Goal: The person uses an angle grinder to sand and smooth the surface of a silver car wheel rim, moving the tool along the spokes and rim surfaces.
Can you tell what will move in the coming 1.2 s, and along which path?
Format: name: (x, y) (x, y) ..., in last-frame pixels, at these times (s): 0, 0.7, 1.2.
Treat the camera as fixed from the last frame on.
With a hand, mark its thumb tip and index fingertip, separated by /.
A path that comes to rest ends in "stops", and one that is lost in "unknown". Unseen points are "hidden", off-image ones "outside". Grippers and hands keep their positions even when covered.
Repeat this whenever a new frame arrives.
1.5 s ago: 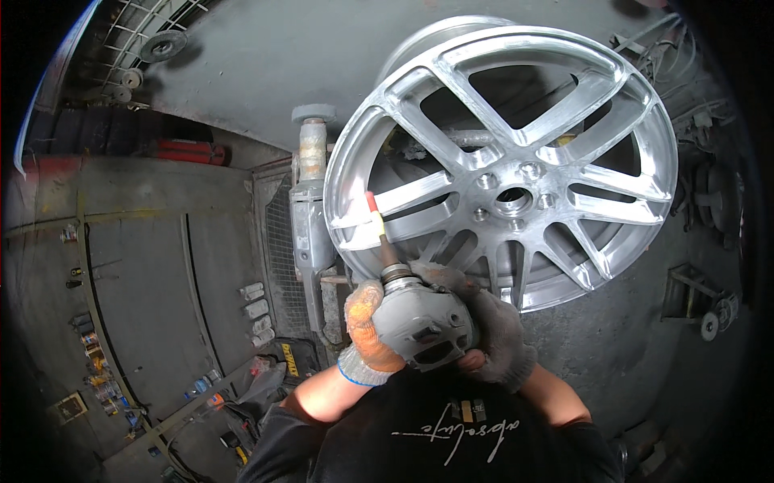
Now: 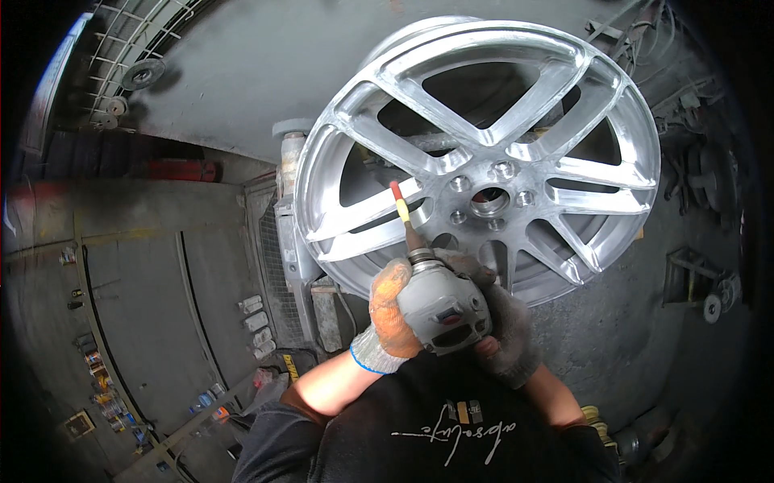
gray grinder with red sanding tip: (438, 298) (393, 329) (452, 289)
left hand: (387, 261)/(444, 254) (324, 301)/(397, 272) (410, 250)/(466, 251)
right hand: (475, 344)/(468, 273) (431, 381)/(431, 291) (493, 332)/(478, 269)

